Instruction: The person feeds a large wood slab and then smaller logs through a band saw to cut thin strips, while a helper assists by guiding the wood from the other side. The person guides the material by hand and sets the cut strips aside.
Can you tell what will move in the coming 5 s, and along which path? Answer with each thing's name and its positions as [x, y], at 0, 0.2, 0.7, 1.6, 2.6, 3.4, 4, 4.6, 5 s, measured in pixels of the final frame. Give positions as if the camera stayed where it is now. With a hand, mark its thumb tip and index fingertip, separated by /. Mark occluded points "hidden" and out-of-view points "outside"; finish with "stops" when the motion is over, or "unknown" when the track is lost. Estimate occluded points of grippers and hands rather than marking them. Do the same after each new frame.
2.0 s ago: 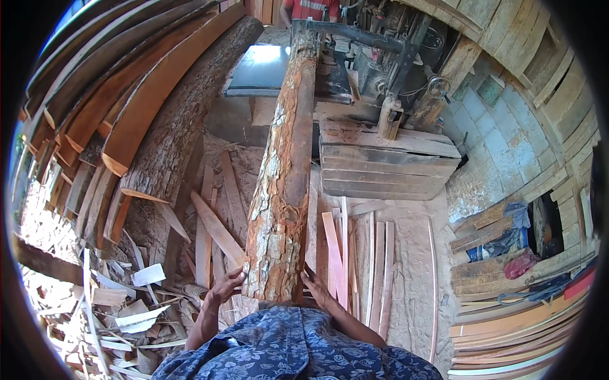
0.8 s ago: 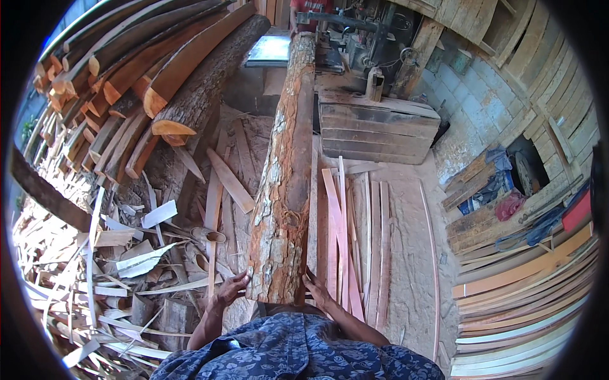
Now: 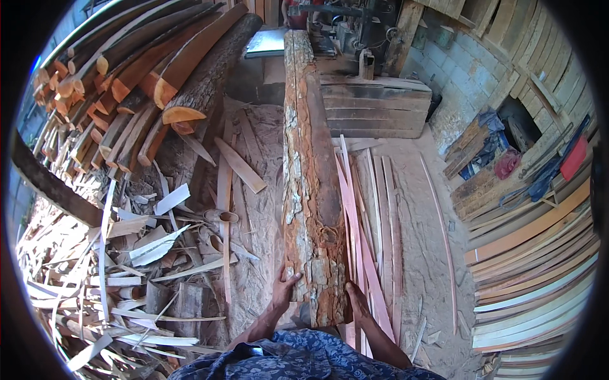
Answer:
thick pink wood slab: [319, 176] [331, 164] [316, 120] hidden [265, 76] [268, 67] [268, 67] [268, 67] [273, 45]
thin bark-covered slab: [292, 171] [300, 145] [282, 88] [239, 60] stops
left hand: [298, 276]/[287, 263] [308, 224]/[295, 215] [273, 116]/[272, 121] unknown
right hand: [350, 285]/[347, 281] [375, 285]/[363, 293] [363, 280]/[360, 286] [359, 324]/[344, 318] [282, 125]/[277, 130] [361, 313]/[358, 321] [342, 158]/[343, 161] [331, 114]/[331, 115] [344, 10]/[347, 8]

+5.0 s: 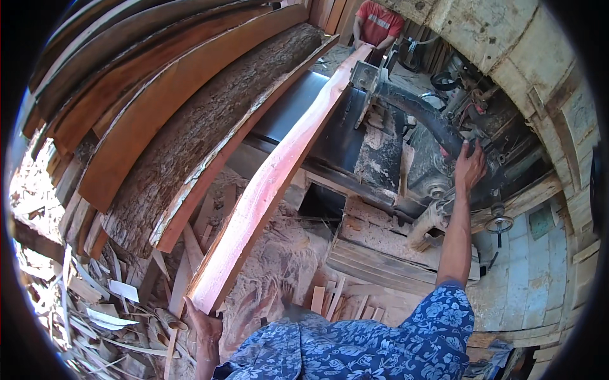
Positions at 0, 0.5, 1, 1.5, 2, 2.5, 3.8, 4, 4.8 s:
thick pink wood slab: [276, 171] [323, 118] [349, 85] stops
left hand: [186, 298]/[202, 291] [264, 180]/[285, 178] [259, 273]/[260, 271] [197, 340]/[197, 337] [220, 346]/[221, 337] [209, 332]/[209, 331] [249, 220]/[247, 223] [252, 219]/[250, 223] [279, 166]/[276, 169]
right hand: [463, 147]/[472, 143] [461, 142]/[468, 136] [377, 232]/[393, 224] [283, 369]/[284, 369] [271, 362]/[273, 357] [292, 342]/[293, 341] [426, 127]/[431, 120] [433, 114]/[438, 107] [425, 114]/[429, 108]

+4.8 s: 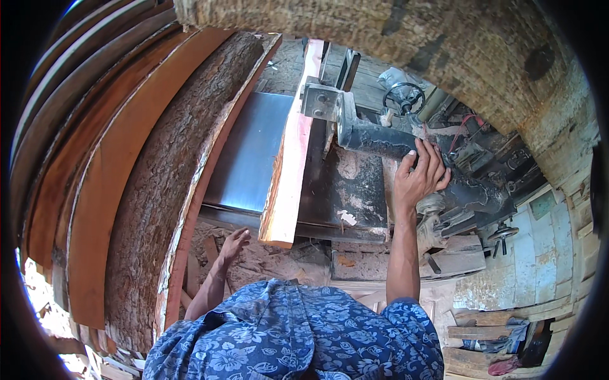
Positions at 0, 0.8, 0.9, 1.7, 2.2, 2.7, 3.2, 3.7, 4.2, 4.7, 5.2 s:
thick pink wood slab: [294, 147] [284, 218] [284, 228] [268, 330] [263, 360] outside outside outside outside outside outside
left hand: [246, 233]/[246, 231] [250, 301]/[249, 286] [250, 308]/[248, 291] [245, 360]/[244, 341] [241, 377]/[241, 357] outside/[240, 379] outside outside outside outside outside
right hand: [416, 152]/[420, 141] [311, 258]/[319, 244] [301, 276]/[310, 261] [279, 369]/[279, 345] outside/[278, 366] outside outside outside outside outside outside

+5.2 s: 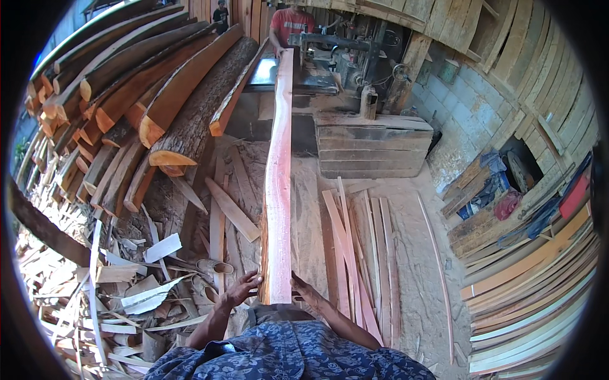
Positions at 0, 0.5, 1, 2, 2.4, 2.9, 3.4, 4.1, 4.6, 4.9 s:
thick pink wood slab: [279, 173] [280, 188] [279, 205] [276, 221] [283, 162] [283, 105] [289, 44] stops
small thin wood offcut: hidden hidden hidden hidden hidden [298, 70] [298, 70] [278, 135] [145, 234] hidden
left hand: [260, 279]/[259, 272] [264, 300]/[263, 290] [263, 323]/[263, 311] [267, 347]/[264, 334] [271, 263]/[266, 258] [268, 138]/[263, 144] [248, 37]/[244, 40] [269, 130]/[278, 137] [159, 266]/[159, 268] [119, 163]/[111, 166]
right hand: [292, 282]/[291, 271] [298, 302]/[296, 288] [299, 324]/[295, 312] [296, 351]/[297, 333] [301, 264]/[302, 261] [289, 136]/[289, 147] [309, 56]/[320, 58] [292, 133]/[289, 137] [291, 170]/[289, 170] [306, 171]/[307, 172]

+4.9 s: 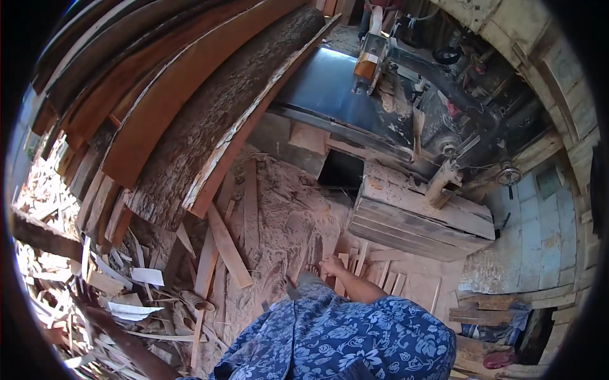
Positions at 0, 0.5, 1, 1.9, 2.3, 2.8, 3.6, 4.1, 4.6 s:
thick pink wood slab: [369, 52] [369, 52] [369, 52] [369, 52] [369, 52] [369, 52] [363, 114] [356, 136] [346, 174]
long bark-edged wood strip: hidden hidden hidden hidden hidden hidden [346, 119] [338, 138] [329, 169]
left hand: [75, 299]/[70, 284] [275, 258]/[271, 251] [275, 191]/[270, 192] [295, 186]/[290, 189] [306, 170]/[302, 172] [323, 142]/[318, 146] [321, 182]/[314, 178] [307, 227]/[299, 212] [290, 270]/[285, 248]
right hand: [319, 264]/[322, 259] [334, 262]/[334, 260] [454, 98]/[461, 93] [459, 87]/[461, 89] [458, 88]/[461, 89] [455, 91]/[461, 88] [355, 178]/[359, 174] [331, 229]/[332, 218] [318, 273]/[323, 257]

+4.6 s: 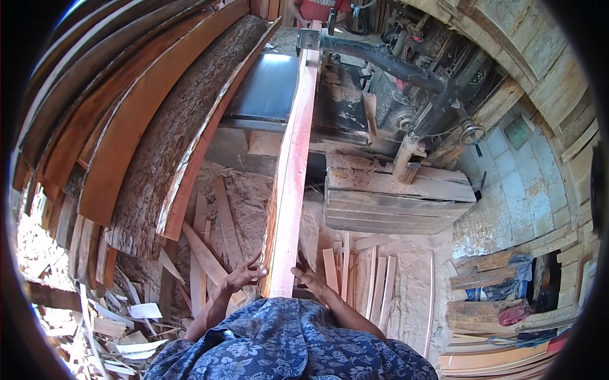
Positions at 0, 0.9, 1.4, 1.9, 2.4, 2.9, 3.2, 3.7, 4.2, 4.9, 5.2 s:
thick pink wood slab: [295, 166] outside outside outside hidden hidden hidden hidden hidden hidden hidden
long bark-edged wood strip: [282, 166] [270, 241] [263, 279] [262, 314] [258, 353] [256, 375] outside outside outside outside outside
left hand: [267, 271]/[259, 252] [260, 344]/[251, 318] [257, 371]/[249, 345] outside/[247, 369] outside outside unknown
right hand: [293, 268]/[297, 253] [284, 348]/[296, 321] [277, 379]/[283, 350] outside/[282, 373] outside outside outside outside outside unknown

